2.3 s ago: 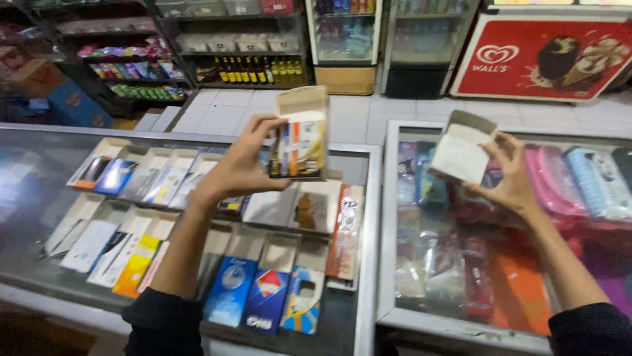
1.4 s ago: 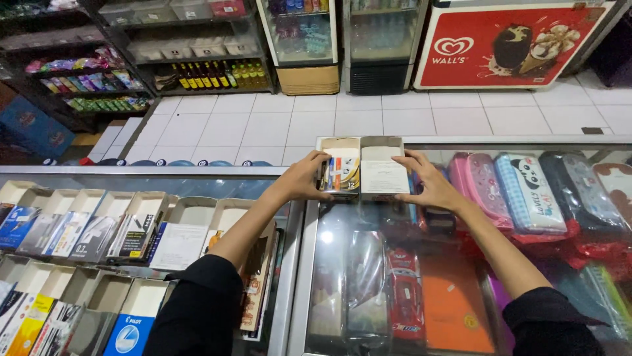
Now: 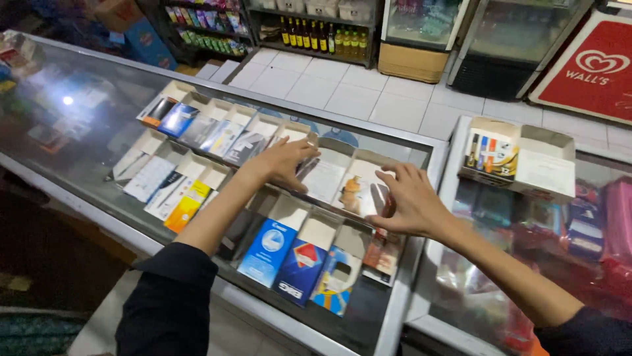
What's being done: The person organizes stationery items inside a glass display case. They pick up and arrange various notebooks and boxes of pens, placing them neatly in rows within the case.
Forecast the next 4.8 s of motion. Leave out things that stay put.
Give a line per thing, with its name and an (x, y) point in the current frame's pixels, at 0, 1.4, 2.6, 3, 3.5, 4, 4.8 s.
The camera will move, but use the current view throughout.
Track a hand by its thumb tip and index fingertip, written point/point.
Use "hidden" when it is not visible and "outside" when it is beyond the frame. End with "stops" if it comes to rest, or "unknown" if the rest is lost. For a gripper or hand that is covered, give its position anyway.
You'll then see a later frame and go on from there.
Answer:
white open cardboard box: (324, 173) (582, 172) (589, 185) (591, 182) (594, 187) stops
white box with orange figure picture: (361, 188) outside outside stops
black and white pen box with yellow tag: (288, 138) (288, 138) (288, 138) (288, 138) (288, 138) (288, 138) (283, 155)
left hand: (305, 193)/(316, 155) (534, 211)/(572, 145) (568, 213)/(576, 165) (568, 213)/(577, 162) (609, 286)/outside (469, 349)/(512, 324) (272, 181)/(286, 137)
right hand: (371, 220)/(378, 175) outside outside outside outside (563, 198)/(573, 176) (298, 192)/(313, 155)

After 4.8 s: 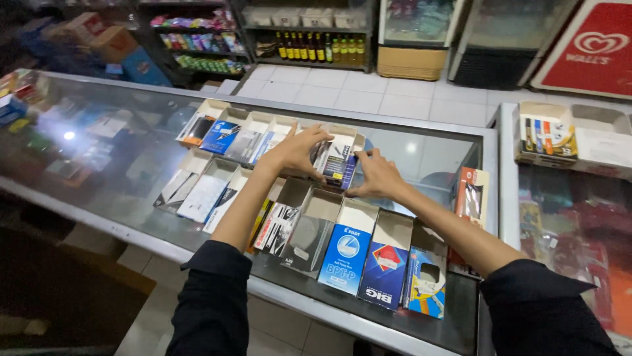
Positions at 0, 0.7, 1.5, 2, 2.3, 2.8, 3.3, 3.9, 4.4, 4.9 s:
marker box with orange and blue markers pictured: (546, 135) (546, 135) (546, 135) (546, 135) (546, 135) (513, 140) (510, 139) (514, 138) (506, 139) (505, 137)
black and white pen box with yellow tag: (335, 157) (454, 92) (542, 206) (540, 204) (546, 203) stops
blue and yellow stationery box: (352, 168) (537, 97) outside outside outside outside outside outside outside outside
left hand: (325, 185)/(332, 139) (439, 152)/(442, 79) (517, 242)/(525, 187) (519, 241)/(519, 176) (521, 154)/(490, 142) (488, 152)/(478, 138) (488, 151)/(477, 137) (494, 150)/(484, 134) stops
right hand: (347, 194)/(356, 155) (513, 152)/(559, 95) outside outside outside outside outside outside outside outside

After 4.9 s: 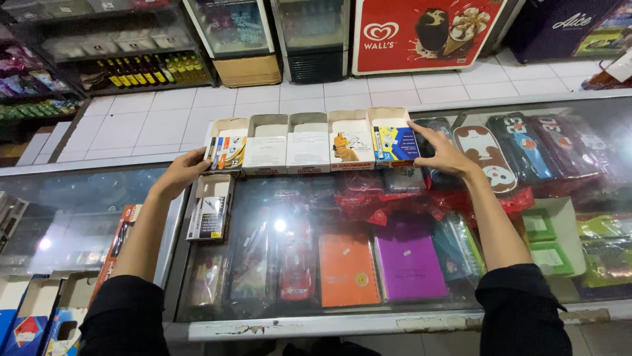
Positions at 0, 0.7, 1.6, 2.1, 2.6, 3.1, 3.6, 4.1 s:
left hand: (210, 162)/(207, 148) (223, 143)/(209, 120) (153, 319)/(167, 266) outside outside outside outside outside
right hand: (413, 166)/(410, 124) (447, 114)/(465, 70) (268, 267)/(237, 202) (68, 305)/(1, 233) (10, 319)/outside outside outside/(7, 206) (4, 239)/(24, 187)

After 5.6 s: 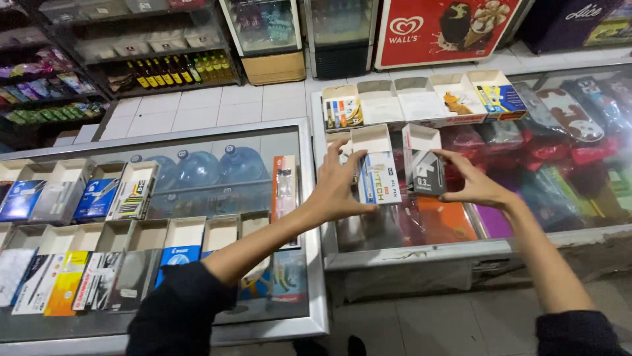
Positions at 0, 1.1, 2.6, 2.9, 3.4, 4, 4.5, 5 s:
dark gray 0.3 pen box: (424, 162) (414, 153) (404, 144) stops
white and light blue Hi-Tech pen box: (377, 169) (372, 158) stops
blue Hi-Tec-C pen box: (99, 194) (99, 194) (99, 194) (99, 194) (99, 194) (116, 179) (120, 176) (151, 128)
white pen box with black and yellow label: (134, 192) (134, 192) (134, 192) (134, 192) (134, 192) (145, 178) (145, 171) (209, 137)
left hand: (374, 207)/(364, 150) (375, 186)/(365, 143) (385, 220)/(364, 161) (245, 239)/(228, 202) (69, 199)/(61, 170) (104, 208)/(111, 167) (110, 203)/(115, 162) (152, 174)/(137, 113)
right hand: (442, 201)/(436, 152) (432, 190)/(417, 143) (446, 156)/(438, 129) (371, 198)/(352, 180) (148, 196)/(143, 168) (159, 205)/(159, 165) (158, 197)/(157, 157) (234, 177)/(218, 123)

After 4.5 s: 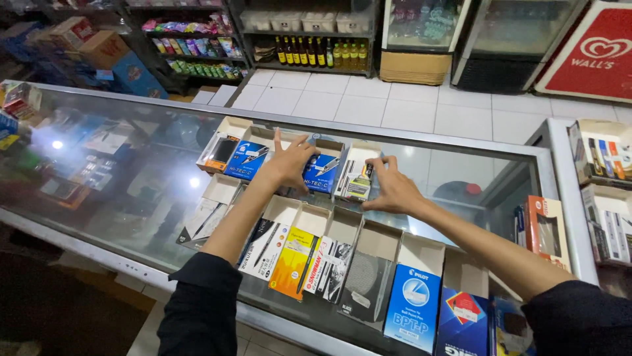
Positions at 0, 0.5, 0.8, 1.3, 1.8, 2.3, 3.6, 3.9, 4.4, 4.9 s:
blue Hi-Tec-C pen box: (322, 168) (428, 144) outside outside outside outside outside stops
white pen box with black and yellow label: (357, 174) (513, 175) outside outside outside outside outside stops
silver gray 0.28 pen box: (289, 138) (289, 138) (289, 138) (289, 138) (289, 138) (289, 138) (289, 138) (289, 138) (289, 138) (293, 160)
left hand: (308, 193)/(319, 153) (405, 192)/(425, 126) (598, 270)/outside outside outside outside outside outside outside outside/(224, 349)
right hand: (364, 205)/(368, 161) (513, 226)/(528, 162) outside outside outside outside outside outside (314, 202)/(310, 169) (296, 191)/(307, 150)

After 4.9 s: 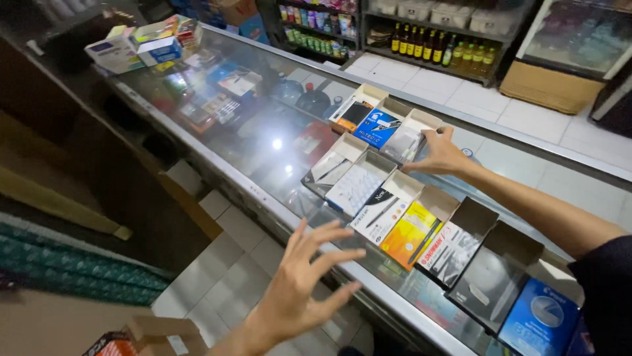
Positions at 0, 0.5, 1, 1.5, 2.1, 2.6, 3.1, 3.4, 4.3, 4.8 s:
silver gray 0.28 pen box: (409, 138) (462, 134) (492, 164) (535, 202) outside outside outside hidden outside outside
blue and white pen box with yellow tag: hidden (397, 145) (406, 157) (425, 149) (414, 133) (547, 123) outside outside outside outside
left hand: (361, 287)/(363, 257) (375, 150)/(390, 125) (385, 173)/(407, 149) (397, 165)/(434, 140) (396, 159)/(423, 122) (519, 168)/(561, 100) outside outside outside outside
right hand: (405, 168)/(423, 133) (450, 175)/(485, 121) (465, 217)/(517, 157) (488, 252)/(565, 199) outside outside outside unknown

